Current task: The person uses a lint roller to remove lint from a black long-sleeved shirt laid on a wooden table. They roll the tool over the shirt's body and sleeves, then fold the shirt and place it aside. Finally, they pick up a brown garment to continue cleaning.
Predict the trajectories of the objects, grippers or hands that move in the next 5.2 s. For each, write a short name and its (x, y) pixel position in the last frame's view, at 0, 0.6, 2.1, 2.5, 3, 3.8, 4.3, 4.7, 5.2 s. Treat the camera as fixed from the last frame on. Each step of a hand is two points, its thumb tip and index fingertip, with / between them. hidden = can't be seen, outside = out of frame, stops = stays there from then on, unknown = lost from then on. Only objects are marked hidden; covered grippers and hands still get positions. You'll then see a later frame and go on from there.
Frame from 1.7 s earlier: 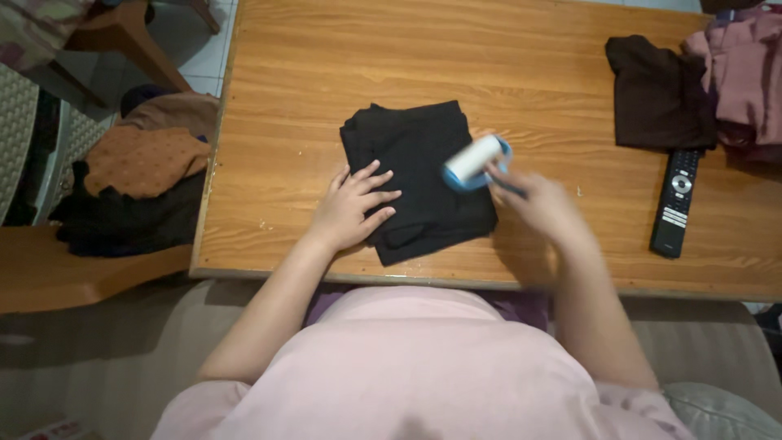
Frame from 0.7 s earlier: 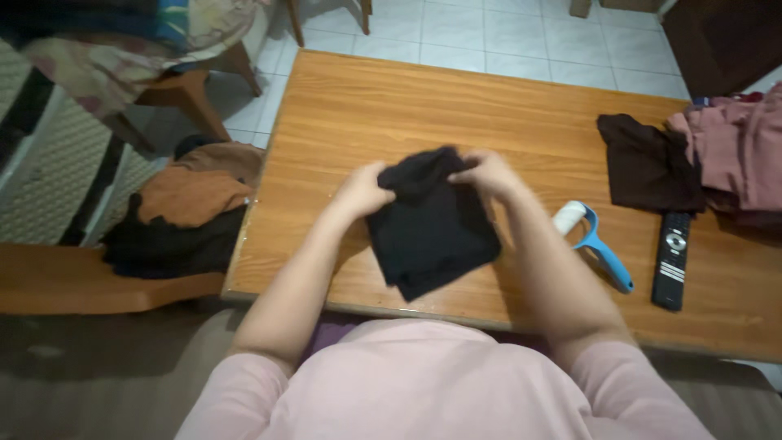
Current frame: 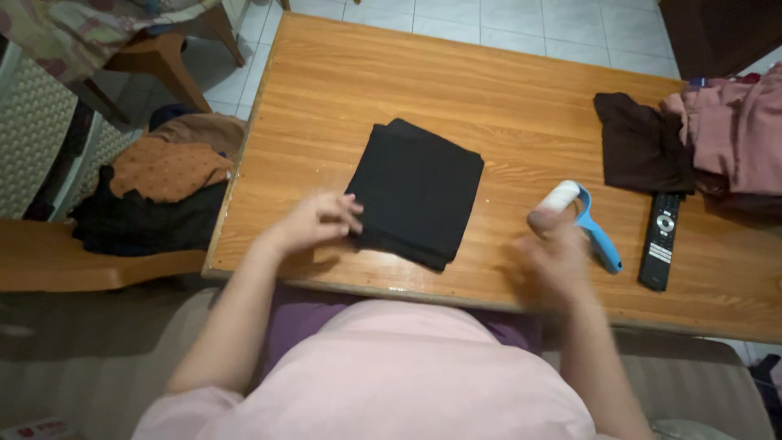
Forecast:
folded black shirt: (415, 193) (415, 193) (415, 193) (382, 192) (369, 193) (372, 191) (372, 191) (373, 183) (382, 197)
blue lint roller: (582, 220) (500, 205) (442, 170) (515, 230) (442, 221) (456, 221) (386, 153) (470, 198) (535, 212)
left hand: (350, 229)/(362, 219) (379, 226)/(373, 180) (401, 216)/(380, 169) (376, 196)/(376, 158) (360, 200)/(351, 165) (352, 208)/(337, 173) (380, 225)/(348, 171) (363, 198)/(344, 172) (342, 206)/(314, 176)
right hand: (517, 247)/(533, 220) (513, 229)/(514, 200) (457, 196)/(456, 173) (534, 256)/(531, 234) (464, 246)/(457, 221) (476, 238)/(470, 215) (403, 176)/(399, 154) (488, 218)/(486, 198) (460, 235)/(457, 231)

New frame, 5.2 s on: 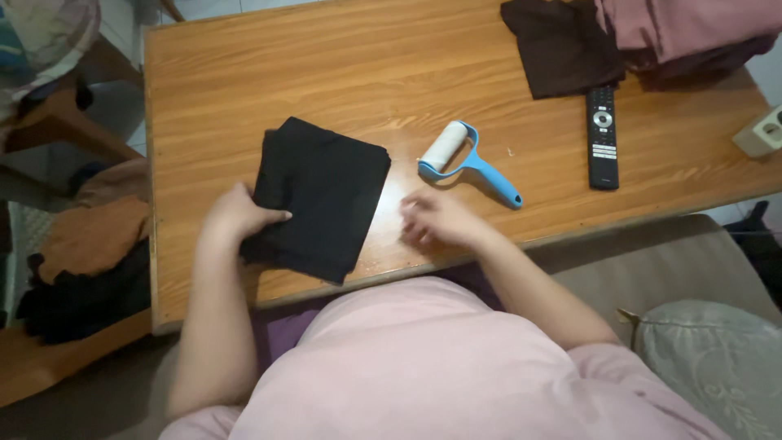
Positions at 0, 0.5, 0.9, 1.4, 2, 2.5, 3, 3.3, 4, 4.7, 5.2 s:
folded black shirt: (318, 199) (320, 226) (304, 214) (311, 178) (347, 254) (435, 202) (591, 1) (550, 54) (550, 41) (560, 11) (504, 59)
folded dark brown garment: (565, 46) (583, 47) (527, 67) (528, 73) (528, 73) (528, 73) (528, 73) hidden hidden hidden hidden
left hand: (286, 220)/(251, 198) (294, 246)/(287, 228) (271, 223)/(278, 202) (302, 244)/(309, 177) (323, 259)/(390, 204) (373, 181)/(378, 105) (481, 44)/(481, 33) (534, 82)/(518, 103) (493, 104)/(503, 70) (454, 111)/(448, 100) (393, 98)/(391, 96)
right hand: (406, 212)/(405, 207) (509, 74)/(536, 40) (489, 126)/(498, 102) (434, 162)/(399, 157) (423, 285)/(369, 216) (454, 235)/(425, 193) outside (584, 61)/(584, 43) (517, 105)/(529, 54) (513, 68)/(511, 37) (473, 100)/(477, 55)

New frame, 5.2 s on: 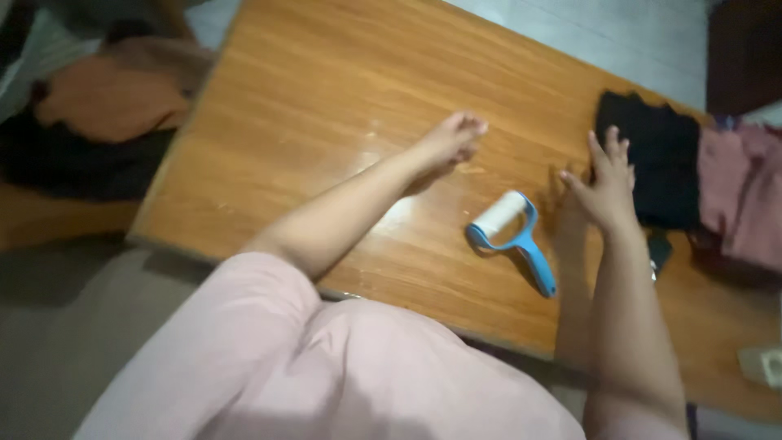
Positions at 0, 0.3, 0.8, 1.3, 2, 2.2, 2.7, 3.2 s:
orange-brown dotted shorts: (110, 98) (110, 98) (134, 109) (216, 154) (396, 253) (384, 247) (404, 259) (415, 222)
left hand: (481, 137)/(478, 132) (268, 119)/(261, 104) (155, 128)/(137, 107) unknown
right hand: (558, 178)/(585, 136) (427, 226)/(434, 173) (370, 212)/(375, 178) (388, 207)/(416, 154) (440, 237)/(445, 226) (424, 221)/(427, 203) (448, 207)/(458, 184) (564, 138)/(575, 132)

